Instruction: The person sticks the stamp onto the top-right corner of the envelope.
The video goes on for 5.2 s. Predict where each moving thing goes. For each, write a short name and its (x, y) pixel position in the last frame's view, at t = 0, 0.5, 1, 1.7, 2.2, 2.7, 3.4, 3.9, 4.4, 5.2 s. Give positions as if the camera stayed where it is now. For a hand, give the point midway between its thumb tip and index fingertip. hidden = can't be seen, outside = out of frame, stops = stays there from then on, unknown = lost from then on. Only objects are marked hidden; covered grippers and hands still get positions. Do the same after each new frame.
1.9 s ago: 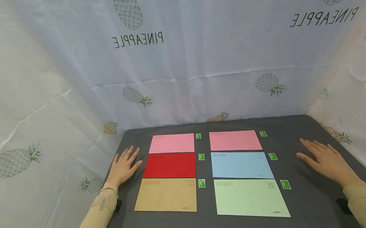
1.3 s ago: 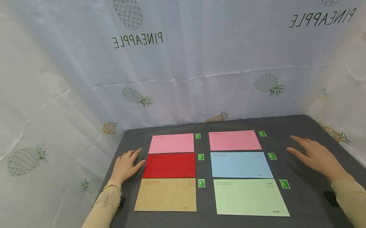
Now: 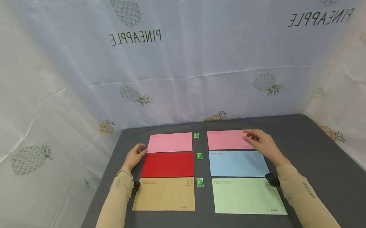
right hand: (245, 136) (231, 136) (221, 137) (205, 134) (201, 134) (201, 134) (198, 134) stops

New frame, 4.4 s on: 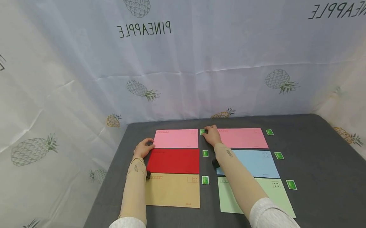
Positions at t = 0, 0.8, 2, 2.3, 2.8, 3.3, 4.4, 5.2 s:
green postage stamp: (202, 132) (201, 131) (191, 133) stops
right hand: (204, 131) (203, 130) (192, 133) stops

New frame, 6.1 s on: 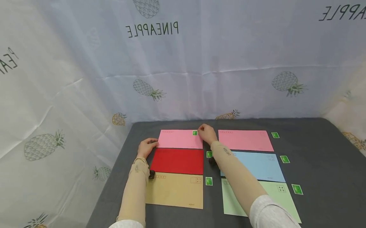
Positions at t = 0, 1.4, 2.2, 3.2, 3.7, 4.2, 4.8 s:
left hand: (156, 142) (203, 135) (223, 139) (227, 143) stops
right hand: (198, 130) (232, 125) (253, 128) (276, 132) (281, 132) stops

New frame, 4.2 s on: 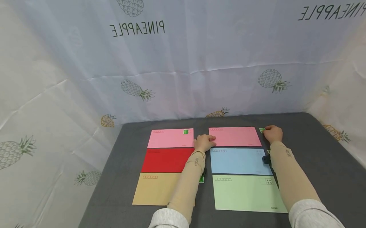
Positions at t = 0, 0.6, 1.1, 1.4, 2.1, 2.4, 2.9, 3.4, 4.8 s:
green postage stamp: (262, 130) (262, 130) (260, 126) (252, 125) (246, 129) stops
right hand: (268, 130) (267, 130) (265, 126) (257, 124) (251, 128) stops

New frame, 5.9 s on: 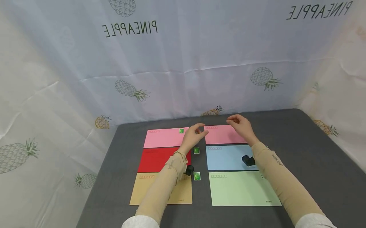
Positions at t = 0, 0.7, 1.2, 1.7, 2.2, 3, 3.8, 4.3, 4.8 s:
left hand: (208, 129) (187, 136) (167, 150) (152, 158) (146, 164) stops
right hand: (228, 120) (206, 131) (197, 142) (194, 146) (195, 149) (197, 150) stops

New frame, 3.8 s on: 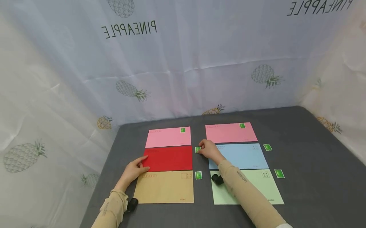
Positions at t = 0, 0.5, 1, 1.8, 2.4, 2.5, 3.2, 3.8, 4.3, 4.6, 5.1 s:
green postage stamp: (198, 150) (198, 150) (198, 150) (195, 148) (188, 147) (186, 147) (182, 149) stops
right hand: (199, 150) (200, 151) (199, 150) (196, 147) (188, 146) (187, 146) (182, 147) stops

